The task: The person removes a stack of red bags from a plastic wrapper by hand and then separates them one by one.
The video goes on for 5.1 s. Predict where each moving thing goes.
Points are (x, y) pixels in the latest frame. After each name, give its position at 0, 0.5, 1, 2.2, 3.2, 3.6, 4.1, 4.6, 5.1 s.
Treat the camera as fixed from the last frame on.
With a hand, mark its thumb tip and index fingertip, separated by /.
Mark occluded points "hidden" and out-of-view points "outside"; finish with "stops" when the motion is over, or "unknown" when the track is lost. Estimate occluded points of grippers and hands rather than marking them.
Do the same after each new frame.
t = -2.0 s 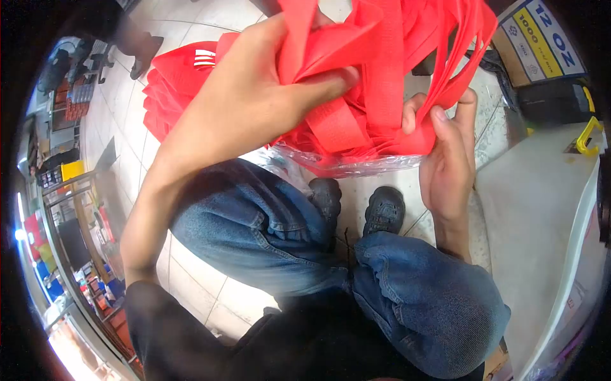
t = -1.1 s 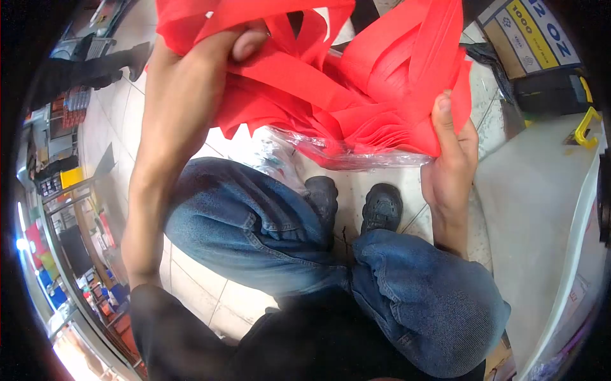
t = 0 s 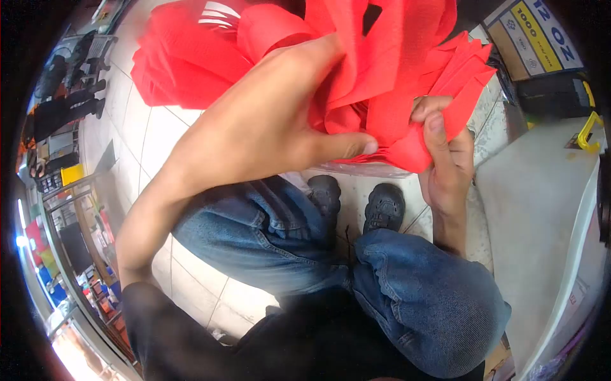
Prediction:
stack of red fabric bags: (372, 86) (364, 54) (349, 83) (391, 74) (372, 88) (368, 98) stops
clear plastic wrapper: (361, 170) (361, 170) (361, 170) (342, 132) (336, 157) (326, 169) (326, 169) (311, 113) (310, 116)
left hand: (360, 151)/(364, 65) (327, 31)/(334, 29) (343, 32)/(355, 30) (340, 149)/(339, 107) (332, 164)/(317, 142) (330, 174)/(316, 145) (323, 181)/(311, 146) (331, 187)/(320, 158) (331, 190)/(319, 159)
right hand: (434, 118)/(413, 113) (569, 135)/(544, 128) (545, 153)/(585, 111) (372, 149)/(395, 119) (376, 151)/(368, 126) (373, 172)/(353, 152) (360, 167)/(362, 137) (369, 171)/(346, 153) (374, 166)/(361, 154)

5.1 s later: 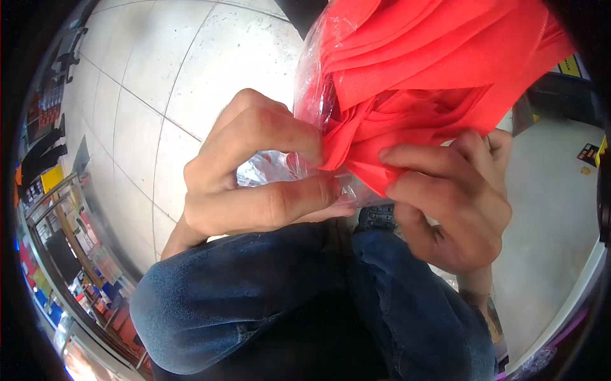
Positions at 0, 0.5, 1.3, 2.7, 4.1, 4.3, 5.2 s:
stack of red fabric bags: (415, 86) (427, 86) (425, 86) (426, 86) (433, 84) (439, 90) (441, 82)
clear plastic wrapper: (313, 105) (329, 118) (326, 118) (327, 114) (327, 108) (333, 116) (328, 65)
left hand: (346, 217)/(337, 188) (339, 226)/(346, 206) (343, 224)/(344, 201) (345, 223)/(346, 200) (348, 217)/(336, 190) (356, 235)/(341, 194) (373, 150)/(390, 109)
right hand: (409, 186)/(400, 175) (417, 162)/(420, 132) (418, 160)/(432, 138) (413, 170)/(420, 140) (434, 147)/(454, 103) (434, 153)/(450, 105) (422, 161)/(436, 150)

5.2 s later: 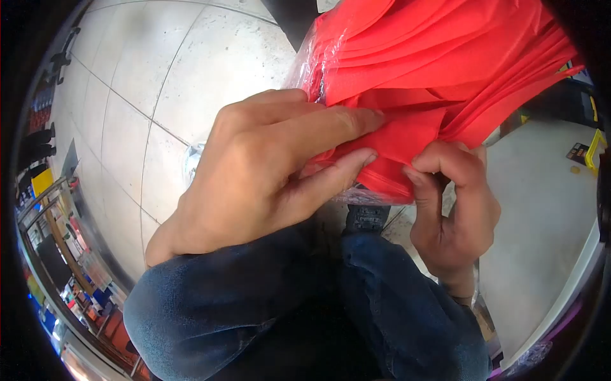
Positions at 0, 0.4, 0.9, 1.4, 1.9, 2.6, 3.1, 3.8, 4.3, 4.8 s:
stack of red fabric bags: (425, 90) (444, 86) (438, 104) (466, 84) (437, 107) (433, 109) (422, 97) (414, 98) (406, 99) (412, 81)
clear plastic wrapper: (313, 74) (340, 75) (328, 98) (351, 72) (323, 76) (321, 88) (314, 77) (306, 83) (309, 73) (308, 79)
left hand: (357, 158)/(374, 118) (377, 156)/(388, 135) (365, 182)/(360, 166) (395, 158)/(392, 148) (353, 138)/(358, 134) (353, 157)/(362, 140) (345, 138)/(349, 128) (344, 162)/(330, 150) (331, 140)/(326, 123) (325, 182)/(341, 128)
right hand: (405, 168)/(418, 158) (410, 156)/(430, 148) (392, 177)/(439, 137) (409, 166)/(465, 115) (422, 193)/(452, 191) (413, 200)/(442, 187) (395, 192)/(436, 179) (400, 190)/(405, 172) (389, 221)/(380, 212) (369, 213)/(396, 195)

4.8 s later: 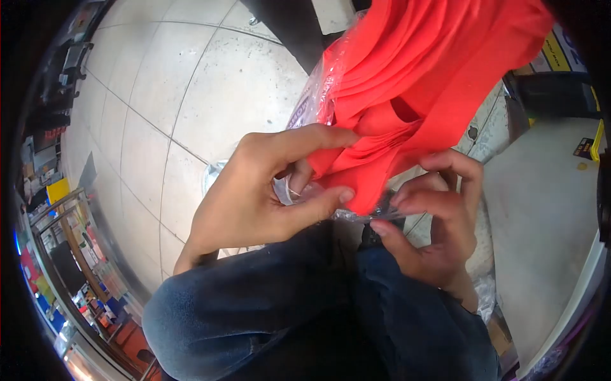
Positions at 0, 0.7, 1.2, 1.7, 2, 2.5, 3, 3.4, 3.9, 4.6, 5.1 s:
stack of red fabric bags: (411, 95) (407, 116) (415, 115) (401, 118) (401, 120) (398, 129) (407, 121) (407, 120) (409, 119) (413, 123) (417, 124)
clear plastic wrapper: (315, 100) (325, 110) (325, 114) (323, 98) (324, 94) (322, 99) (318, 103) (317, 104) (318, 100) (321, 109) (322, 110)
left hand: (335, 195)/(348, 144) (343, 217)/(349, 155) (349, 217)/(353, 166) (337, 155)/(339, 146) (324, 156)/(339, 139) (336, 177)/(334, 143) (339, 165)/(343, 143) (340, 176)/(343, 147) (335, 166)/(335, 143) (333, 165)/(340, 146) (345, 181)/(351, 147)
right hand: (378, 222)/(402, 204) (370, 209)/(376, 190) (375, 212)/(377, 197) (385, 218)/(389, 210) (391, 223)/(403, 215) (399, 239)/(400, 234) (386, 204)/(399, 193) (391, 188)/(399, 176) (399, 205)/(402, 200) (394, 182)/(403, 158) (396, 182)/(405, 169)

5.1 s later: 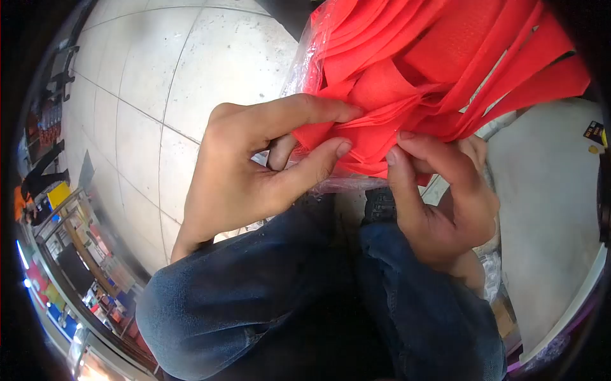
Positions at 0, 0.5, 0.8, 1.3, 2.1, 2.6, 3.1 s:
stack of red fabric bags: (420, 81) (419, 80) (417, 80) (412, 79) (409, 74) (422, 74) (423, 76)
clear plastic wrapper: (305, 69) (306, 63) (303, 65) (304, 58) (302, 50) (309, 70) (310, 78)
left hand: (337, 149)/(342, 110) (341, 149)/(337, 106) (336, 152)/(337, 107) (333, 139)/(330, 113) (330, 123)/(318, 105) (346, 140)/(347, 121) (343, 159)/(350, 130)
right hand: (399, 150)/(408, 132) (396, 152)/(407, 136) (383, 161)/(401, 143) (387, 158)/(404, 148) (395, 177)/(403, 180) (373, 167)/(382, 130) (365, 164)/(394, 148)

